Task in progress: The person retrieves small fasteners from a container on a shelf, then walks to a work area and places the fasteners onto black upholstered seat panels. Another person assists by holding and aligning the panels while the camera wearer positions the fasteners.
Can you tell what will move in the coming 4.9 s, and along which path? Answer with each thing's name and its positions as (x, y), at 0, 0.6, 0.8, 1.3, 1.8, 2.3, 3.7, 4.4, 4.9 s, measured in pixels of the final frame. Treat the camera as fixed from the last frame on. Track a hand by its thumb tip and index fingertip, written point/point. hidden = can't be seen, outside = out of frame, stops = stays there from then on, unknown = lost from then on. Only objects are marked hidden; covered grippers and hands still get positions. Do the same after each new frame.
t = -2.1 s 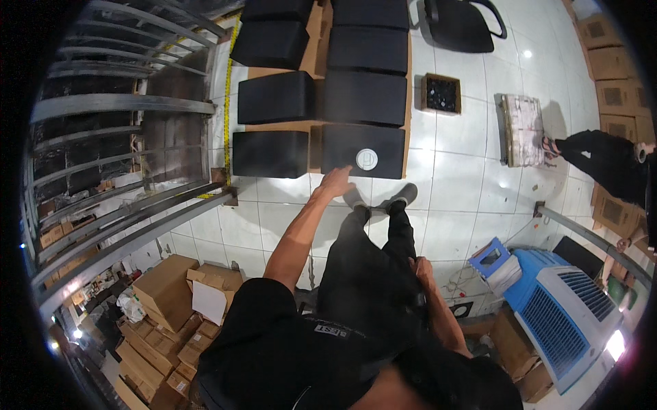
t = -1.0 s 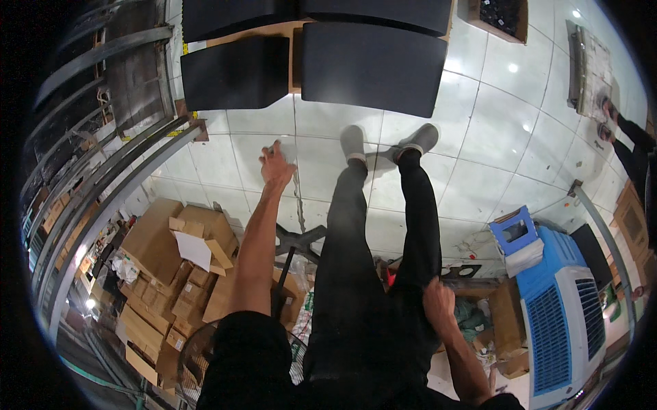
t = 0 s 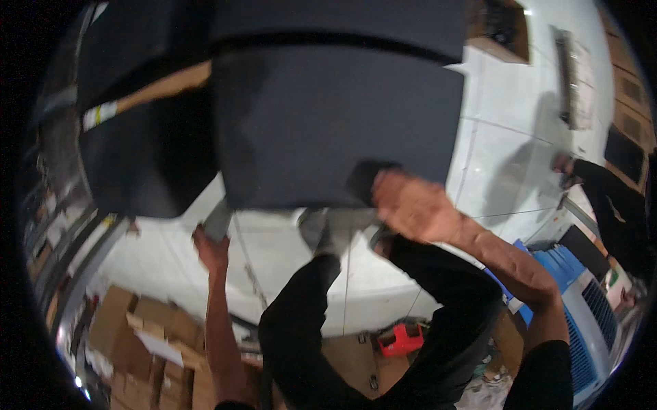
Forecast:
lidded cup: (217, 222) (196, 243) (192, 246) (204, 217) (214, 232) stops
cardboard box of fasteners: (498, 28) (498, 30) (499, 27) (485, 103) (483, 137) stops
small black square fastener: hidden hidden hidden hidden hidden (469, 132) (419, 135) stops
left hand: (224, 238)/(200, 224) (202, 239)/(183, 232) (193, 232)/(173, 230) (200, 220)/(180, 218) (192, 221)/(177, 216) (229, 206)/(216, 196) (295, 175)/(289, 157) (340, 155)/(332, 129) (339, 153)/(327, 126)
right hand: (395, 209)/(388, 198) (481, 46)/(487, 38) (486, 40)/(485, 37) (470, 138)/(465, 128) (456, 128)/(463, 124) (458, 136)/(474, 129) (417, 143)/(437, 125) (442, 159)/(449, 149) (455, 96)/(466, 82)

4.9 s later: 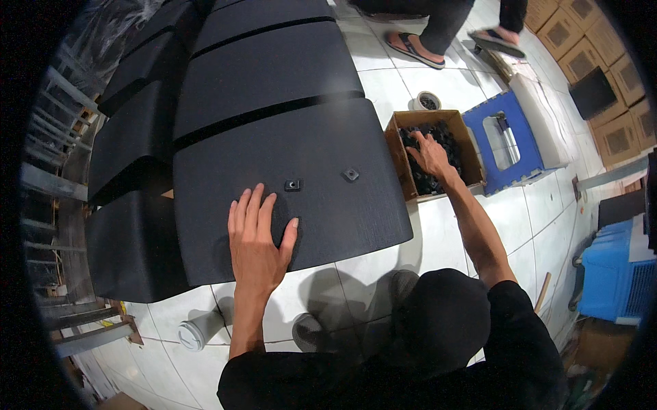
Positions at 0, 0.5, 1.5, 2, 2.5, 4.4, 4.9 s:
left hand: (290, 223)/(270, 198) (294, 223)/(273, 198) (298, 221)/(275, 197) (298, 222)/(277, 196) (201, 91)/(188, 106) (205, 108)/(205, 117) (188, 109)/(181, 123)
right hand: (411, 153)/(414, 135) (418, 157)/(420, 142) (358, 145)/(349, 125) (401, 109)/(391, 85) (296, 47)/(319, 43) (324, 23)/(321, 14) (332, 46)/(332, 42)

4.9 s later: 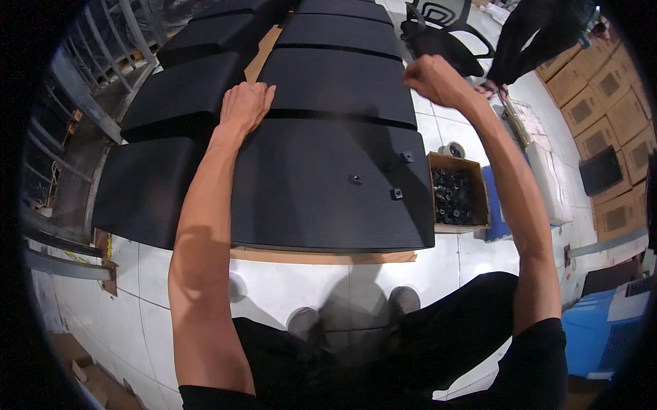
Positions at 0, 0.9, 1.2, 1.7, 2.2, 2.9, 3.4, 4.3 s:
small black square fastener: (407, 157) (414, 155) (425, 142) (422, 143) (426, 102) (403, 133) stops
left hand: (274, 86)/(259, 96) (363, 101)/(351, 102) (427, 148)/(423, 140) (415, 150)/(416, 140) (423, 111)/(414, 99) (403, 137)/(387, 130) (406, 142)/(395, 131) (337, 162)/(326, 149)
right hand: (409, 84)/(409, 81) (414, 167)/(414, 148) (423, 156)/(427, 137) (440, 142)/(430, 142) (447, 216)/(451, 209) (431, 219)/(431, 213) (429, 229)/(429, 222) (390, 213)/(405, 190)

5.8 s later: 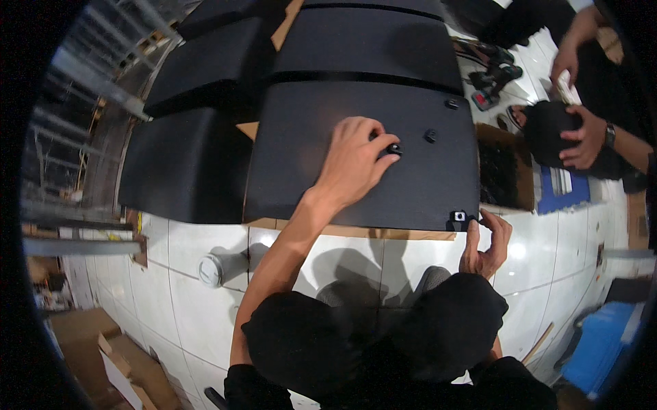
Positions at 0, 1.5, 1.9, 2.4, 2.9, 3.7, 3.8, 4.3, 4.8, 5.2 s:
small black square fastener: (394, 150) (263, 204) stops
small black square fastener: (459, 216) (459, 216) (459, 216) (459, 216) (459, 216) (451, 221) (445, 221) (448, 217) stops
small black square fastener: (431, 136) (431, 136) (376, 112) (286, 92) stops
left hand: (393, 161)/(394, 135) (280, 205)/(258, 194) (284, 203)/(265, 195) (285, 205)/(267, 194) (278, 208)/(259, 195) (419, 254)/(436, 219) (419, 257)/(436, 226) (410, 248)/(442, 229) (406, 245)/(440, 232) (402, 243)/(442, 230)
right hand: (475, 223)/(483, 211) (457, 152)/(456, 136) (367, 125)/(370, 108) (307, 114)/(315, 76) (494, 213)/(504, 196) (445, 253)/(462, 215) (446, 255)/(457, 215) (445, 249)/(461, 209) stops

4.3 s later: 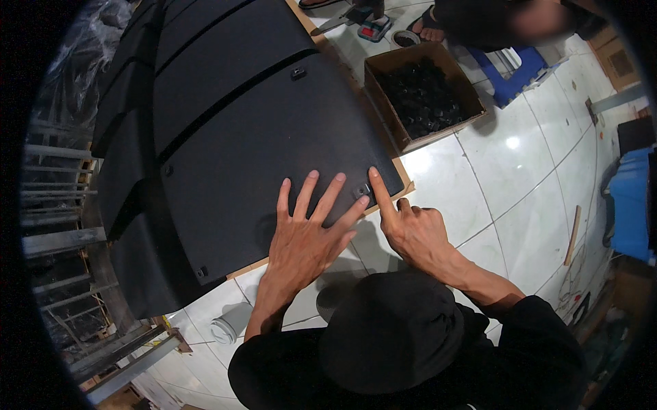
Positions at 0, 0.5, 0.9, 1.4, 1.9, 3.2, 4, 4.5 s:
left hand: (351, 236)/(367, 205) (345, 235)/(367, 207) (343, 234)/(369, 204) (347, 230)/(372, 205) (342, 239)/(379, 202) (332, 226)/(373, 192) (342, 239)/(376, 193) (341, 222)/(378, 192)
right hand: (392, 216)/(376, 171) (394, 217)/(376, 172) (395, 218)/(378, 173) (393, 220)/(380, 172) (396, 219)/(380, 172) (386, 199)/(377, 160) (387, 200)/(382, 159) (387, 203)/(385, 159)

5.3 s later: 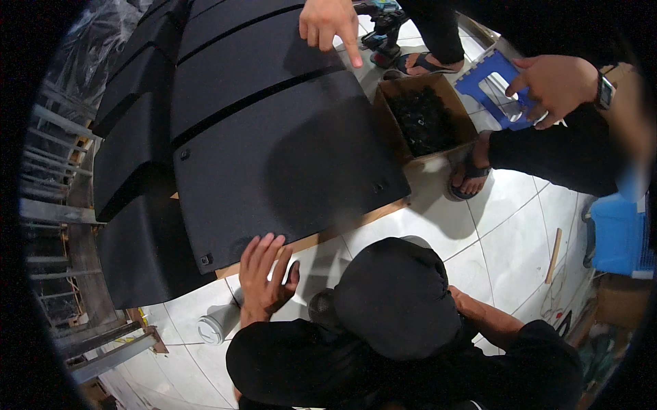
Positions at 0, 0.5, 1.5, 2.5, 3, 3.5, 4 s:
left hand: (295, 266)/(293, 246) (332, 281)/(328, 265) (307, 122)/(308, 102) (320, 122)/(311, 100) (321, 120)/(314, 101) (321, 116)/(321, 89) (322, 115)/(321, 87)
right hand: (415, 277)/(412, 260) (412, 272)/(414, 264) (411, 263)/(411, 261) (387, 142)/(394, 148) (405, 164)/(406, 158) (397, 169)/(396, 160) (399, 169)/(396, 161)

